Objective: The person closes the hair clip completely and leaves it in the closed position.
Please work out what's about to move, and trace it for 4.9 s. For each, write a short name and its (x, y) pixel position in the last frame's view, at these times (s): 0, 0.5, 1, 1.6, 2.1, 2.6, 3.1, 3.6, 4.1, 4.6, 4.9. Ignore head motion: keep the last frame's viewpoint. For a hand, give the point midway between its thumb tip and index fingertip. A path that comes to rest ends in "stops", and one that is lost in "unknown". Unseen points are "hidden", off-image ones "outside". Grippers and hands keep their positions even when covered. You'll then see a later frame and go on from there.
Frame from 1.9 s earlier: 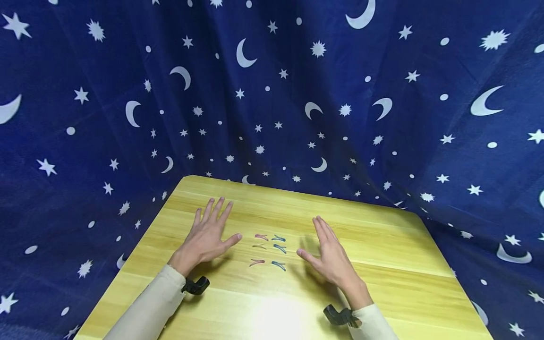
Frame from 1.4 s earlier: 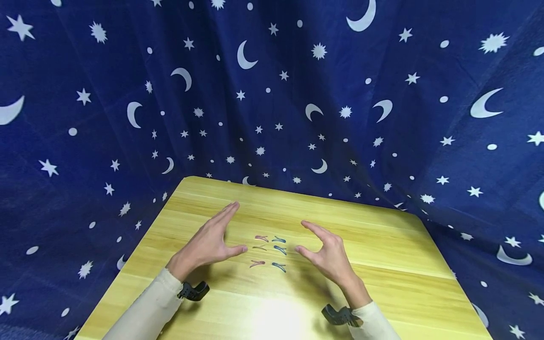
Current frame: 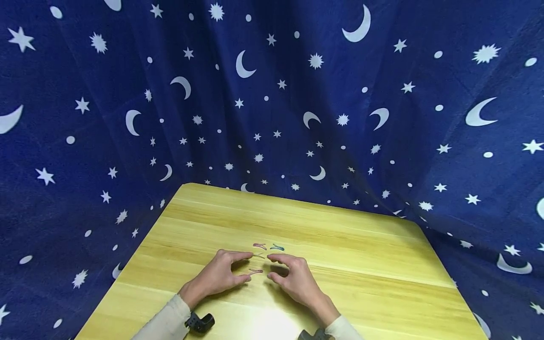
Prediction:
pink snap hair clip: (256, 272) (256, 272) (256, 272) (255, 270) (257, 265) (258, 260) stops
right hand: (273, 270) (267, 272) (263, 272) (262, 273) (266, 268) (269, 263) (270, 262) (269, 262) stops

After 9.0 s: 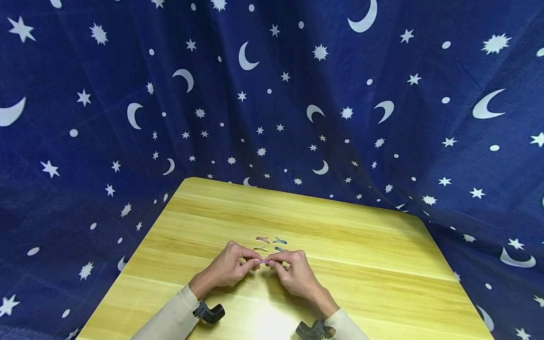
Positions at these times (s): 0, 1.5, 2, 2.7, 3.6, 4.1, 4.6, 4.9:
pink snap hair clip: (264, 262) (258, 260) (254, 267) (250, 277) (250, 285) stops
left hand: (266, 266) (260, 263) (255, 271) (251, 281) (250, 289) (253, 289) (255, 277) (258, 269)
right hand: (271, 266) (266, 266) (263, 272) (258, 283) (259, 290) (260, 290) (262, 282) (268, 276)

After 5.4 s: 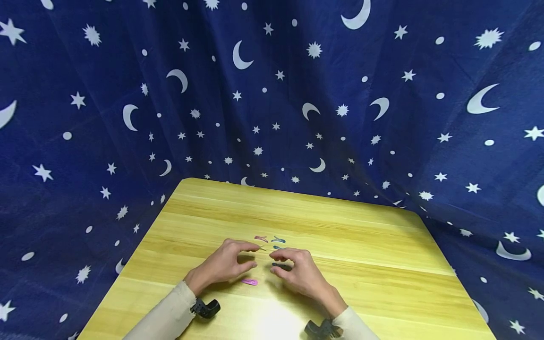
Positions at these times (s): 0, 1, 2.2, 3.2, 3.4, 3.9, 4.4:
left hand: (263, 260) (279, 262) (282, 268) (283, 268) (283, 267) (280, 262) (280, 261)
right hand: (276, 267) (288, 267) (287, 272) (290, 266) (289, 264) stops

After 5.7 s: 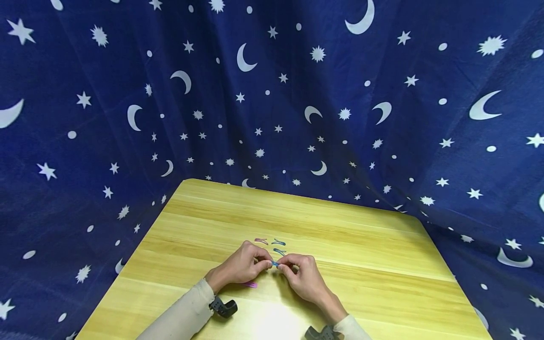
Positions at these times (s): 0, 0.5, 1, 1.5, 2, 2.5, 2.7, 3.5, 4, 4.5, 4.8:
blue snap hair clip: (275, 263) (275, 264) (275, 265) (275, 264) (275, 265) (275, 271) (274, 276) (274, 282) stops
left hand: (278, 269) (277, 271) (278, 272) (278, 269) (277, 271) (277, 276) (276, 280) (276, 285) (276, 287) (274, 276) (271, 267)
right hand: (283, 270) (283, 271) (282, 271) (283, 270) (283, 273) (283, 277) (282, 282) (283, 289) (283, 290) (282, 279) (282, 269)

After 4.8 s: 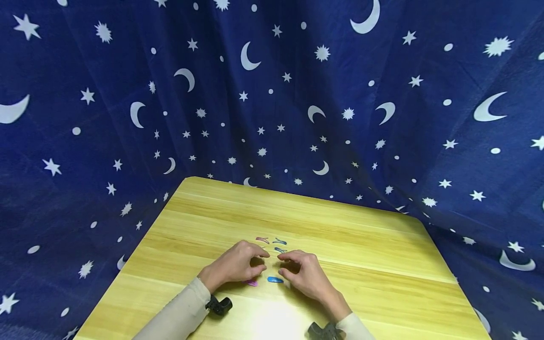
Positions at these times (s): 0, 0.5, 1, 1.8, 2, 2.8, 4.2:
left hand: (273, 267) (268, 253) (266, 249) (264, 250) (263, 250) (264, 250) (268, 247)
right hand: (284, 268) (281, 256) (275, 248) (268, 250) (267, 249) (267, 248) (274, 251)

